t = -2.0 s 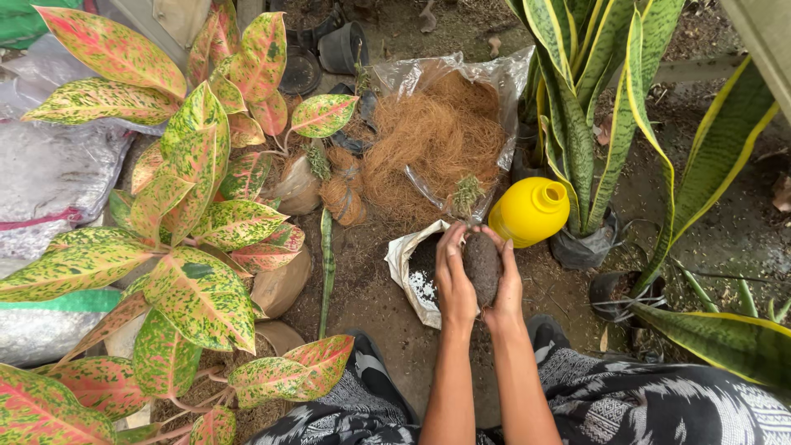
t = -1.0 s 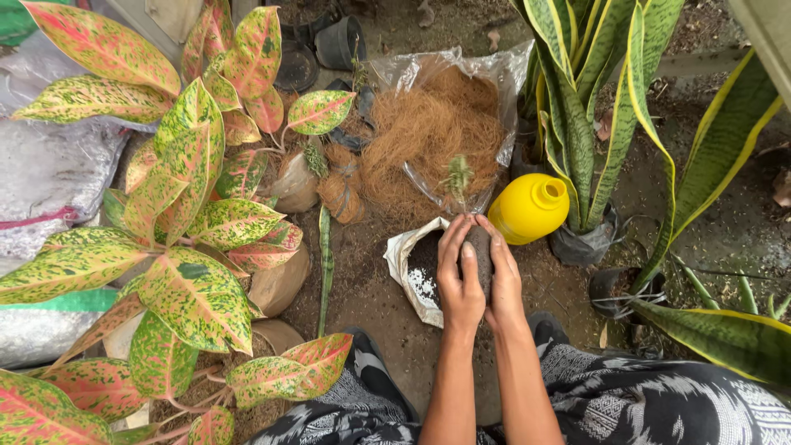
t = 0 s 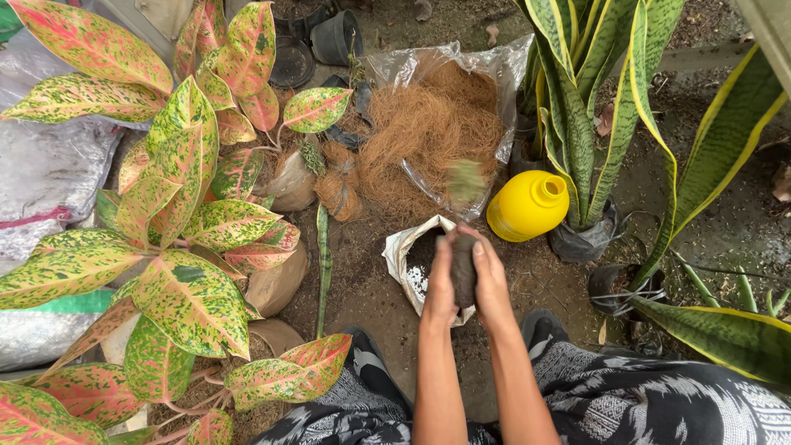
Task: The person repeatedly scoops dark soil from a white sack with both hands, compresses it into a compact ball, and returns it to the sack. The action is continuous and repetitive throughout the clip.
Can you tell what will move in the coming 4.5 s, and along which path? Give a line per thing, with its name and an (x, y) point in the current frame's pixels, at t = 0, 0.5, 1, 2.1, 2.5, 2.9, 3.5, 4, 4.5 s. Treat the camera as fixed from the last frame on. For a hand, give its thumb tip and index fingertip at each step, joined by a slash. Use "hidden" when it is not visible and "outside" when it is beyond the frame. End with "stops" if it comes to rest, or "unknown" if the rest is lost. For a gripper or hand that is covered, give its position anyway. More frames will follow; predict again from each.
dark soil ball with small seedling: (463, 266) (456, 253) (469, 250) (483, 242) (477, 241) (472, 243) (464, 253) (467, 262) (447, 262)
left hand: (439, 246)/(462, 233) (480, 252)/(460, 231) (426, 239)/(437, 231) (452, 247)/(434, 229) (471, 261)/(458, 250) (457, 264)/(449, 260) (432, 257)/(428, 241) (416, 253)/(426, 241) (423, 244)/(439, 241)
right hand: (479, 243)/(462, 229) (519, 242)/(473, 233) (496, 240)/(464, 236) (506, 233)/(484, 227) (499, 235)/(477, 228) (494, 235)/(472, 231) (480, 241)/(463, 239) (482, 252)/(475, 248) (455, 259)/(461, 248)

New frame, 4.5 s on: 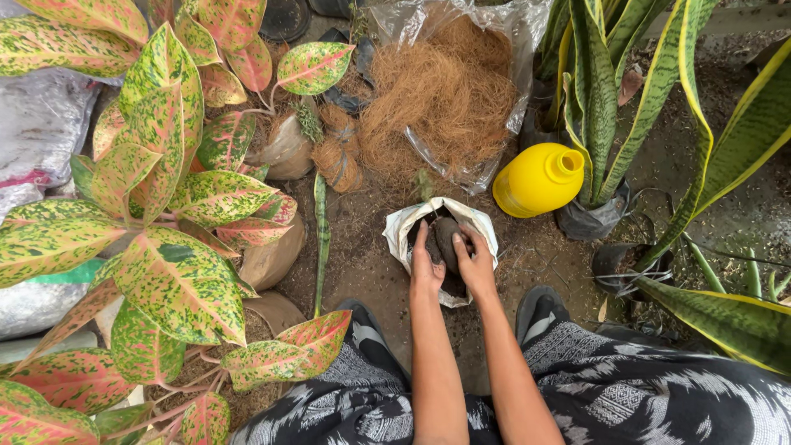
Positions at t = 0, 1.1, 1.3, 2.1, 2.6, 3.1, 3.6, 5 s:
left hand: (422, 223)/(439, 220) (420, 220)/(430, 220) (427, 221)/(437, 223) (439, 225)/(451, 229) (443, 218)/(454, 225) (446, 219)/(461, 227) stops
right hand: (456, 240)/(462, 227) (439, 244)/(447, 226) (443, 246)/(463, 228) (443, 247)/(460, 246) (454, 232)/(465, 238) (458, 231)/(468, 240) (457, 233)/(467, 244) (461, 234)/(465, 247)

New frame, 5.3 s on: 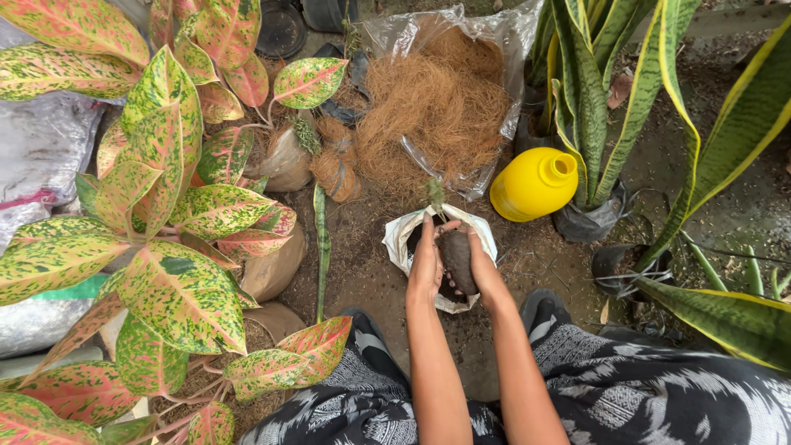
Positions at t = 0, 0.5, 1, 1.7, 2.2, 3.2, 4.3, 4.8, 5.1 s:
left hand: (424, 218)/(460, 223) (442, 217)/(459, 237) (448, 224)/(457, 243) (437, 227)/(449, 243) (455, 223)/(466, 232) (434, 221)/(450, 247) (427, 215)/(443, 243) (435, 216)/(447, 244) (435, 216)/(452, 238)
right hand: (475, 230)/(449, 250) (474, 231)/(445, 234) (475, 235)/(454, 240) (468, 234)/(454, 240) (476, 229)/(466, 233) (461, 240)/(447, 264) (439, 271)/(436, 258) (445, 264)/(442, 256) (460, 244)/(439, 263)

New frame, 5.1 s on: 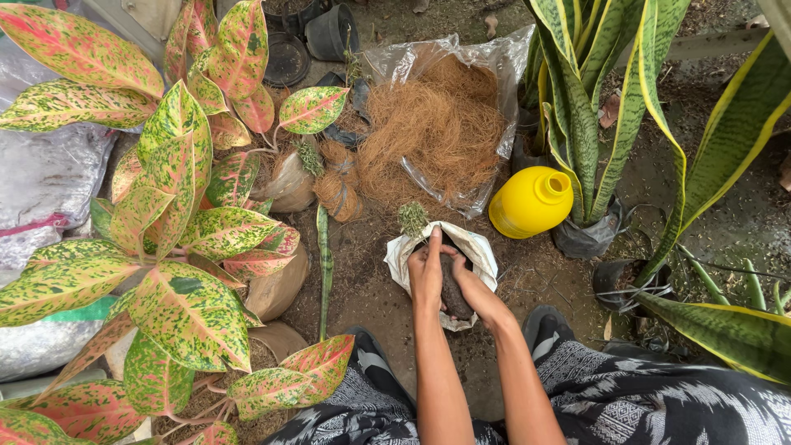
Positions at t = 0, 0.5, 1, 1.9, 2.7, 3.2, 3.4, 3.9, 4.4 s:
left hand: (435, 230)/(452, 252) (441, 233)/(454, 257) (446, 233)/(459, 234) (443, 232)/(458, 253) (449, 232)/(460, 254) (451, 233)/(460, 253) (443, 233)/(463, 247) (442, 238)/(432, 224) (445, 242)/(444, 225)
right hand: (461, 257)/(441, 276) (467, 248)/(467, 247) (476, 246)/(460, 242) (469, 251)/(455, 248) (470, 250)/(458, 245) (469, 249)/(458, 247) (472, 247)/(454, 244) stops

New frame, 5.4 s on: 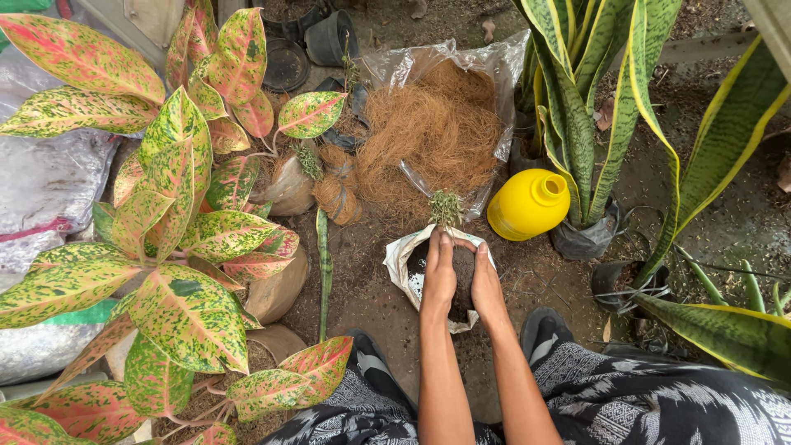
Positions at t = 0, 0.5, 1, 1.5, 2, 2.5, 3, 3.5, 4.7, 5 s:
left hand: (443, 234)/(439, 225) (446, 235)/(445, 224) (465, 235)/(461, 221) (442, 236)/(438, 228) (412, 234)/(439, 218) (469, 236)/(469, 243) (436, 236)/(456, 223) (468, 241)/(475, 231) (456, 240)/(461, 229) (452, 240)/(460, 229)
right hand: (485, 244)/(457, 243) (487, 244)/(459, 245) (484, 245)/(470, 239) (480, 246)/(456, 245) (483, 244)/(456, 249) (484, 245)/(469, 241) (494, 243)/(457, 251) (497, 244)/(461, 242) (468, 257)/(455, 247) (462, 259)/(455, 249)

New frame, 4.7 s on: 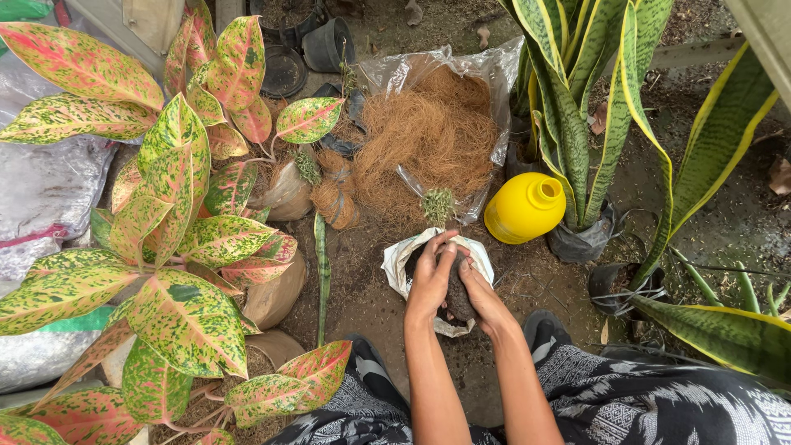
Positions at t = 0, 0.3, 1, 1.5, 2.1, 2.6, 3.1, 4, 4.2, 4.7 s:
dark soil ball with small seedling: (456, 282) (456, 280) (455, 277) (464, 269) (462, 271) (475, 261) (475, 265) (470, 266) (471, 270) (444, 272)
left hand: (453, 244)/(458, 233) (449, 244)/(457, 233) (437, 238)/(454, 233) (414, 241)/(421, 236) (472, 280)/(444, 266) (475, 283)/(454, 269) (436, 257)/(445, 267) (424, 256)/(436, 242) (414, 251)/(437, 240) (415, 242)/(444, 241)
right hand: (465, 261)/(453, 251) (459, 263)/(452, 253) (471, 255)/(452, 248) (480, 245)/(449, 253) (479, 247)/(446, 251) (495, 239)/(465, 242) (496, 241)/(460, 244) (488, 238)/(456, 245) (487, 242)/(461, 255) (447, 260)/(464, 258)

